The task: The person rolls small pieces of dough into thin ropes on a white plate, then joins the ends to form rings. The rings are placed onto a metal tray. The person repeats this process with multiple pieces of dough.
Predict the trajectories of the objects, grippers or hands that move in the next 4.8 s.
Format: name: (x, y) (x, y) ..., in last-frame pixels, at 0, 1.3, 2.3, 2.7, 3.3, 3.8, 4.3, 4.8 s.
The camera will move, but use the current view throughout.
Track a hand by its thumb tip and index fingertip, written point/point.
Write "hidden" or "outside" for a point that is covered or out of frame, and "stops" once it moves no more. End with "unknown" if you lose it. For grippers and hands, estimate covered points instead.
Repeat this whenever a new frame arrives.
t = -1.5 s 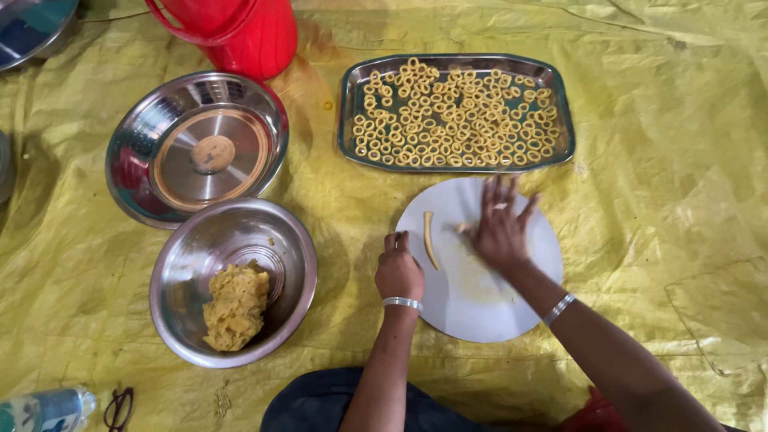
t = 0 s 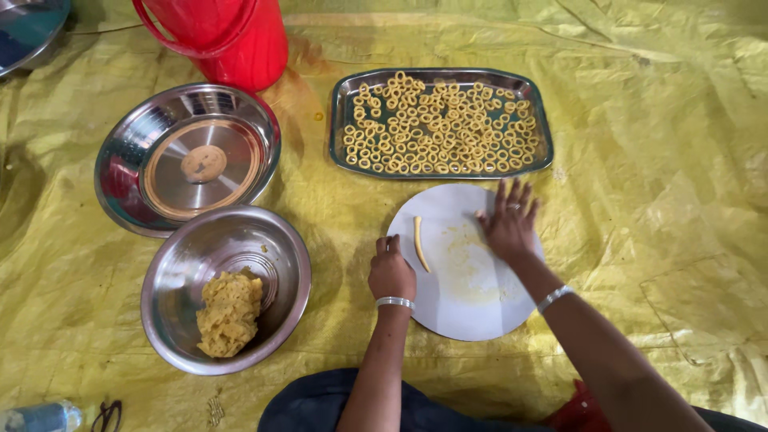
thin yellow dough rope: hidden (471, 265) (467, 275) (468, 278) (474, 286) (466, 300) (499, 279) (501, 273)
left hand: (398, 257)/(397, 238) (463, 259)/(468, 255) (458, 264)/(464, 270) (460, 267)/(463, 278) (465, 268)/(472, 284) (468, 290)/(463, 298) (460, 290)/(455, 300) (458, 305)/(457, 309)
right hand: (476, 211)/(505, 179) (494, 267)/(491, 259) (476, 276)/(478, 258) (473, 275)/(479, 255) (481, 276)/(468, 267) (476, 292)/(469, 283) (495, 262)/(490, 267) (498, 258)/(493, 264)

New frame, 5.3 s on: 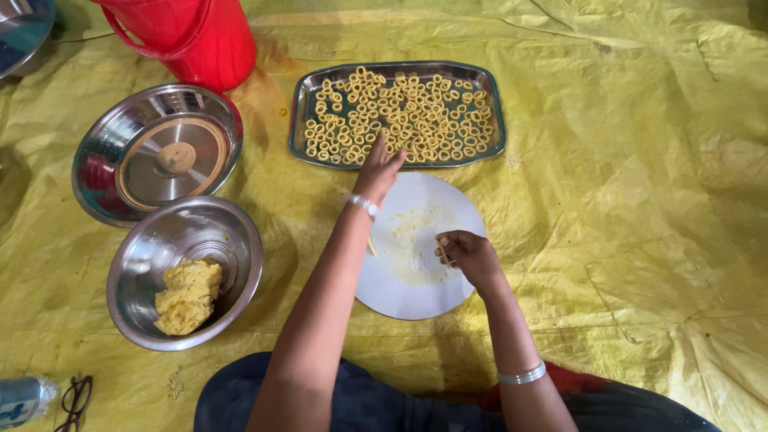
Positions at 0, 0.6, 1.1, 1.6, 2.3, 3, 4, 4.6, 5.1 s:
thin yellow dough rope: (445, 254) (424, 256) (414, 256) (419, 246) (417, 250) (420, 250) (410, 258) hidden hidden
yellow dough rope: (371, 247) (371, 247) (371, 247) (371, 247) (371, 247) (371, 247) (371, 247) (373, 205) (407, 235)
left hand: (411, 145)/(381, 122) (419, 266)/(425, 264) (394, 249)/(389, 237) (398, 252)/(407, 249) (409, 250)/(410, 244) (413, 252)/(416, 250) (405, 256)/(412, 251) (381, 201)/(363, 181) (393, 244)/(405, 220)
right hand: (443, 240)/(438, 241) (435, 252)/(428, 237) (433, 257)/(430, 241) (432, 251)/(426, 238) (421, 253)/(421, 233) (423, 249)/(427, 222) (448, 242)/(445, 224) (465, 233)/(463, 212) (466, 233)/(464, 212)

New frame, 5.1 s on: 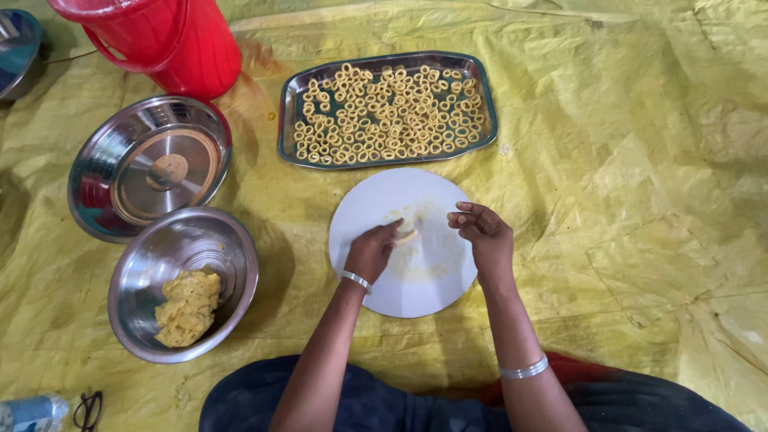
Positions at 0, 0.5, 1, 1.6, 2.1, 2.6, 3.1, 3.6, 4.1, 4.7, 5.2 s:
yellow dough rope: (403, 235) (386, 249) (382, 268) (391, 254) (373, 265) (365, 280) (360, 253) (381, 229) hidden hidden hidden
left hand: (392, 245)/(402, 220) (369, 264)/(335, 226) (368, 291)/(345, 225) (365, 289)/(344, 222) (363, 290)/(342, 224) (361, 290)/(340, 224) (360, 293)/(342, 223) (360, 296)/(343, 226) (331, 247)/(322, 224) (340, 243)/(328, 229) (340, 243)/(329, 232)
right hand: (464, 229)/(461, 207) (400, 237)/(411, 194) (392, 275)/(392, 225) (407, 214)/(438, 183) (387, 252)/(410, 205) (373, 281)/(385, 230) (372, 249)/(395, 201) (389, 214)/(406, 168) (362, 219)/(390, 181) (368, 205)/(397, 169) (357, 254)/(375, 210)

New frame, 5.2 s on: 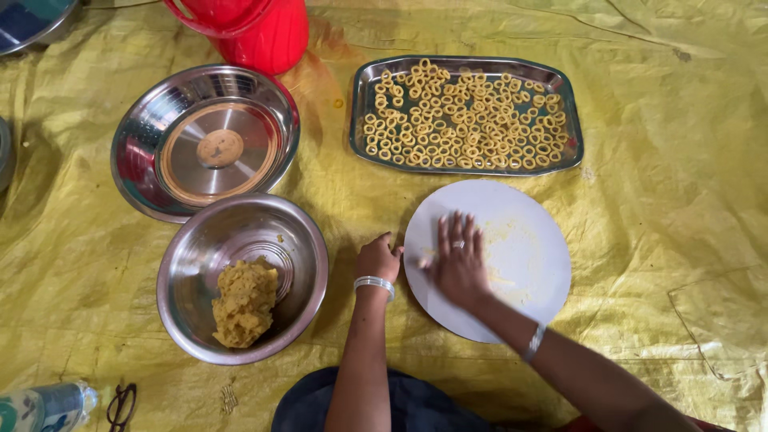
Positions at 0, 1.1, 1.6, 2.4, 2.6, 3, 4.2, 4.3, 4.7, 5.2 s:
yellow dough rope: hidden (460, 230) (476, 241) (484, 249) (449, 254) hidden (449, 260) (462, 247) (438, 265) (460, 236)
right hand: (422, 260)/(446, 217) (465, 218)/(498, 184) (483, 208)/(515, 171) (478, 204)/(505, 166) (460, 250)/(483, 205) (433, 238)/(463, 198) (458, 266)/(476, 217) (474, 240)/(497, 197) (440, 289)/(454, 236) (474, 235)/(500, 197)

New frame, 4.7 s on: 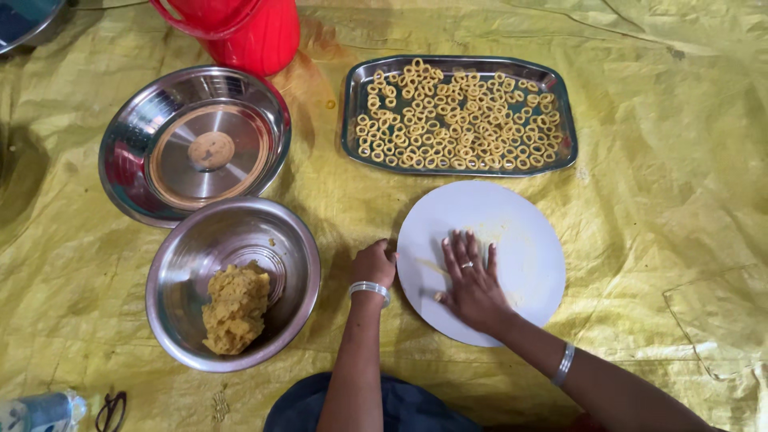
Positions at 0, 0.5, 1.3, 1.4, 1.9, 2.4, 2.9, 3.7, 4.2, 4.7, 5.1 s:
yellow dough rope: (432, 266) (454, 237) (454, 269) (455, 269) (452, 267) (456, 251) (477, 260) (467, 260) (472, 263) (477, 264) (478, 270)
left hand: (398, 251)/(385, 240) (397, 253)/(385, 242) (449, 277)/(452, 283) (473, 290)/(474, 304) (468, 279)/(471, 296) (460, 260)/(457, 250) (475, 267)/(472, 255) (465, 265)/(482, 283) (465, 259)/(468, 251) (475, 269)/(472, 252) (480, 279)/(475, 261)
right hand: (434, 291)/(447, 238) (468, 236)/(493, 197) (490, 290)/(492, 289) (493, 289)/(493, 289) (496, 287)/(493, 290) (478, 306)/(475, 296) (491, 270)/(485, 267) (492, 274)/(486, 263) (498, 276)/(496, 266) (494, 274)/(491, 265) (492, 275)/(489, 263)

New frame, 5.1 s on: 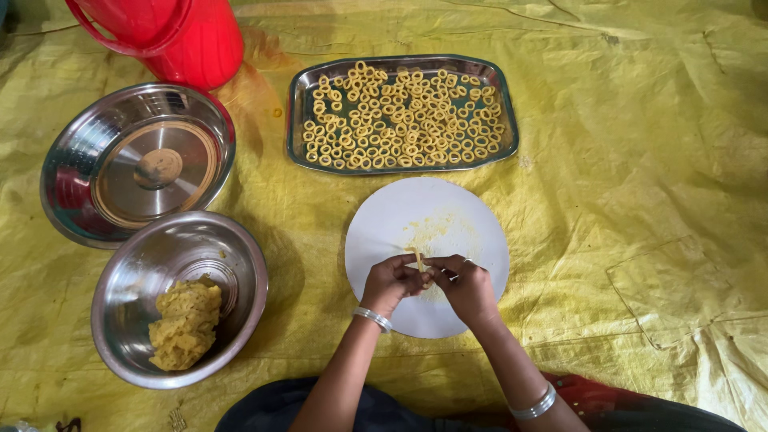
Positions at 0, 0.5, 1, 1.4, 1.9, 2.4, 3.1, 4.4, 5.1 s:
yellow dough rope: (421, 266) (425, 281) (425, 269) (428, 272) (431, 273) (430, 268) (421, 276) (429, 277) (430, 273)
left hand: (424, 276)/(421, 258) (421, 278)/(420, 266) (419, 275)/(420, 258) (422, 279)/(423, 263) (420, 276)/(426, 272) (421, 276)/(426, 268) (415, 263)/(421, 268) (419, 272)/(410, 250) (415, 264)/(419, 258)
right hand: (433, 271)/(430, 259) (435, 277)/(424, 274) (434, 268)/(432, 263) (435, 267)/(432, 260) (446, 259)/(441, 254) (441, 263)/(438, 249) (429, 276)/(431, 268) (434, 271)/(426, 258) (454, 251)/(449, 244)

